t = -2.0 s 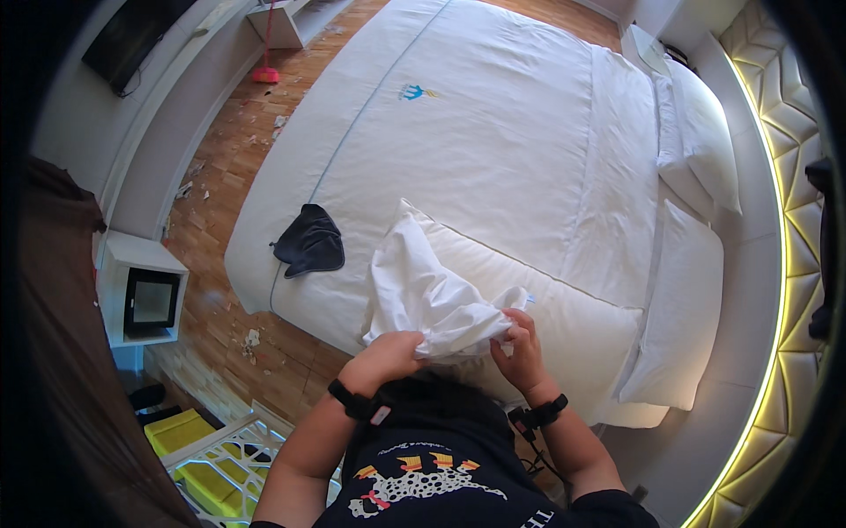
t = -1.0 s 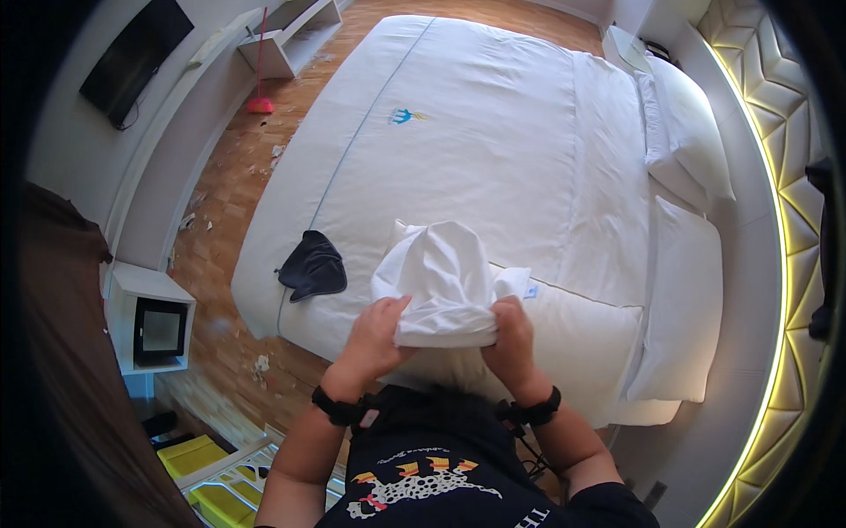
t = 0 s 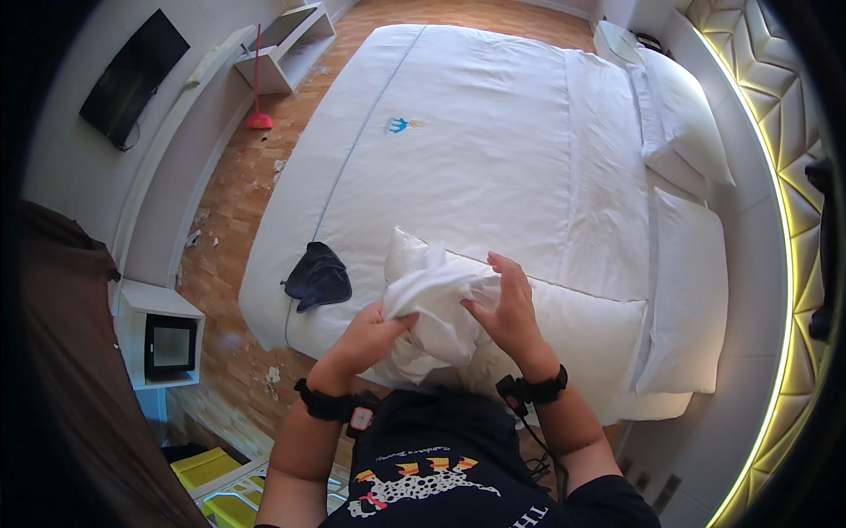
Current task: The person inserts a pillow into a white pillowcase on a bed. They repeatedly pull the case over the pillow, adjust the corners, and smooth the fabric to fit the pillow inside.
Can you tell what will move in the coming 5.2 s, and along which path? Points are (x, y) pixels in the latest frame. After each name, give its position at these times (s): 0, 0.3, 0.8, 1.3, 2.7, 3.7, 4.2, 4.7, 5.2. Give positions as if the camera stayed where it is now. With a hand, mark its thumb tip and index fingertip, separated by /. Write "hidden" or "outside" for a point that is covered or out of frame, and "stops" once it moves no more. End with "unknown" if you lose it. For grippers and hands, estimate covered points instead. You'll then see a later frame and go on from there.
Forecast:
white pillowcase: (434, 310) (416, 311) (421, 284) (418, 303) (420, 281) (455, 287) (449, 287) (441, 291) (424, 295)
left hand: (415, 315)/(421, 306) (391, 282)/(394, 272) (424, 305)/(423, 287) (363, 278)/(384, 282) (325, 278)/(326, 266) (432, 318)/(427, 307) (439, 312)/(440, 294) (392, 274)/(392, 281) (366, 266)/(376, 276)
right hand: (469, 297)/(491, 262) (459, 316)/(463, 305) (428, 302)/(438, 271) (452, 292)/(454, 290) (526, 274)/(531, 264) (490, 229)/(483, 232) (477, 240)/(467, 245) (491, 243)/(502, 232) (466, 295)/(467, 292)

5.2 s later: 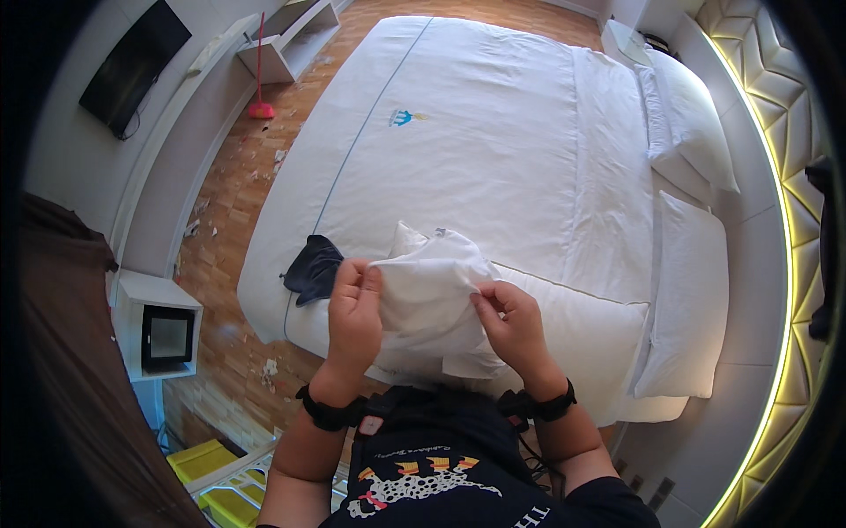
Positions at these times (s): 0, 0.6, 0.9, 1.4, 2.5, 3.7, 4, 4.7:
white pillowcase: (431, 297) (427, 293) (428, 295) (445, 296) (440, 284) (445, 295) (443, 293) (450, 298)
left hand: (372, 266)/(382, 276) (386, 269)/(396, 277) (402, 279)/(393, 276) (437, 306)/(431, 304) (439, 308)/(432, 306) (424, 306)/(422, 295) (430, 309)/(429, 297) (432, 314)/(419, 307)
right hand: (473, 297)/(475, 294) (442, 325)/(437, 318) (449, 312)/(454, 310) (470, 284)/(476, 272) (459, 301)/(455, 295) (459, 312)/(468, 304) (456, 315)/(455, 303) (481, 304)/(480, 303)

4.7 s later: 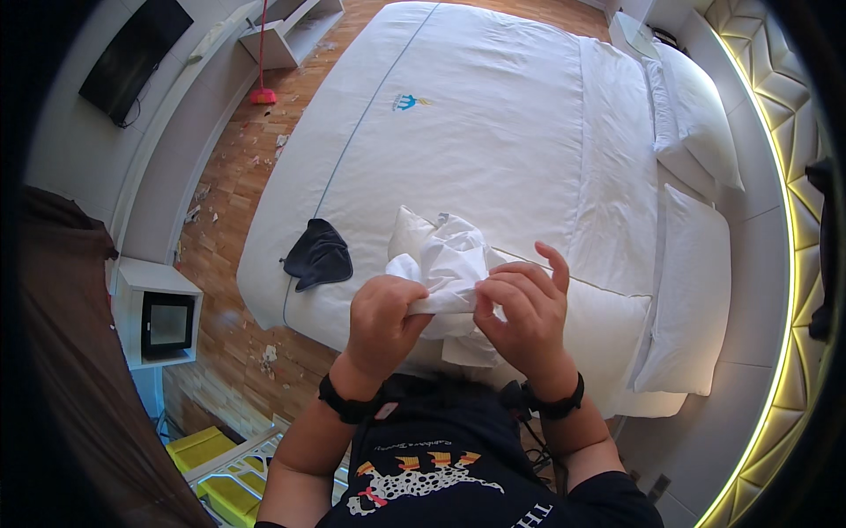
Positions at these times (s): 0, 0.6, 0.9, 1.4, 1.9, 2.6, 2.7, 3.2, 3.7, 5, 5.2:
white pillowcase: (452, 284) (456, 283) (453, 281) (452, 277) (458, 276) (462, 272) (468, 285) (449, 286) (389, 284) (478, 334) (510, 319)
left hand: (433, 300)/(420, 293) (443, 308)/(433, 296) (422, 291)/(421, 289) (434, 299)/(438, 292) (464, 317)/(450, 298) (449, 305)/(449, 296) (441, 302)/(441, 289) (392, 262)/(401, 253) (314, 279)/(291, 244) (243, 253)/(237, 224) (231, 237)/(222, 209)
right hand: (484, 291)/(483, 289) (492, 288)/(493, 282) (474, 312)/(482, 292) (467, 300)/(470, 295) (474, 295)/(475, 289) (477, 302)/(475, 293) (501, 284)/(504, 276) (479, 307)/(500, 258) (526, 285)/(520, 275) (647, 341)/(656, 330) (671, 317)/(672, 303)

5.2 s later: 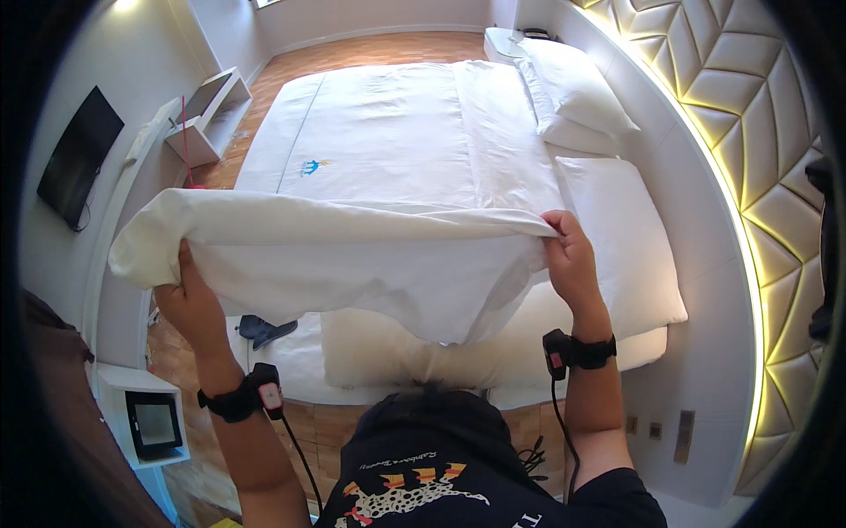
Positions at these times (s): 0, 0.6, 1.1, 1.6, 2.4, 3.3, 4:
white pillowcase: (364, 257) (399, 293) (412, 306) (421, 303) (363, 298) (352, 295) (355, 292)
left hand: (180, 244)/(174, 233) (243, 276)/(235, 273) (331, 283)/(314, 264) (417, 324)/(414, 325) (369, 331)/(359, 322) (378, 333)/(369, 324) (350, 309)/(339, 295)
right hand: (549, 233)/(542, 221) (567, 244)/(561, 241) (492, 303)/(503, 286) (440, 346)/(439, 338) (412, 306)/(399, 290) (401, 284)/(392, 278) (375, 300)/(367, 284)

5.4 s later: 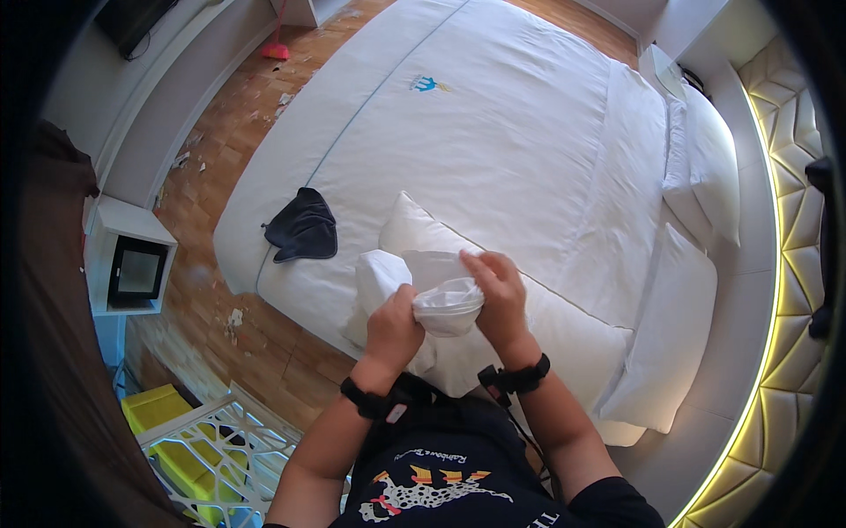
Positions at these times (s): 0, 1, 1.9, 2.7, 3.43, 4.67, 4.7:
white pillowcase: (439, 304) (416, 243) (438, 314) (477, 351) (464, 364) stops
bare white pillow with piping: (539, 333) (509, 298) (543, 327) (585, 355) (570, 351) (554, 347) (554, 348)
left hand: (419, 306)/(414, 303) (398, 232)/(391, 223) (424, 300)/(419, 279) (469, 336)/(468, 319) (451, 313)/(455, 317) (466, 360)/(451, 341) (464, 363)/(451, 344)
right hand: (467, 276)/(465, 261) (427, 235)/(429, 230) (454, 301)/(443, 278) (494, 305)/(481, 284) (480, 367)/(476, 354) (469, 334)/(463, 327) (470, 330)/(464, 323)

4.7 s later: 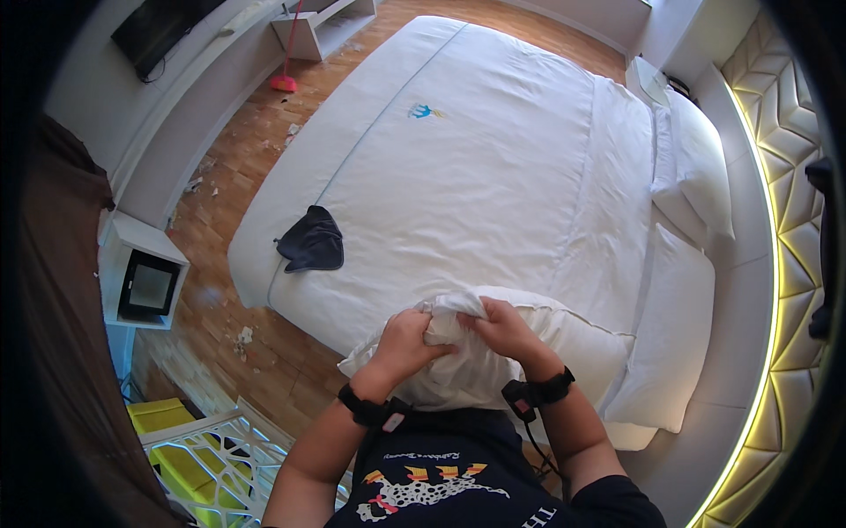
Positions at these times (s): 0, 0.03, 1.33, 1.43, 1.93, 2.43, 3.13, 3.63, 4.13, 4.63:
left hand: (457, 341)/(444, 324) (456, 344)/(444, 327) (424, 311)/(428, 320) (424, 304)/(422, 305) (430, 300)/(425, 302) (434, 325)/(443, 314) (439, 360)/(439, 355) (436, 351)/(433, 335) (432, 346)/(428, 334) (426, 345)/(421, 331)
right hand: (461, 319)/(455, 314) (462, 315)/(457, 311) (452, 347)/(447, 333) (456, 343)/(450, 331) (460, 347)/(451, 338) (465, 346)/(455, 340) (459, 357)/(451, 357) (459, 348)/(449, 346) (449, 331)/(451, 326) (461, 320)/(464, 306)

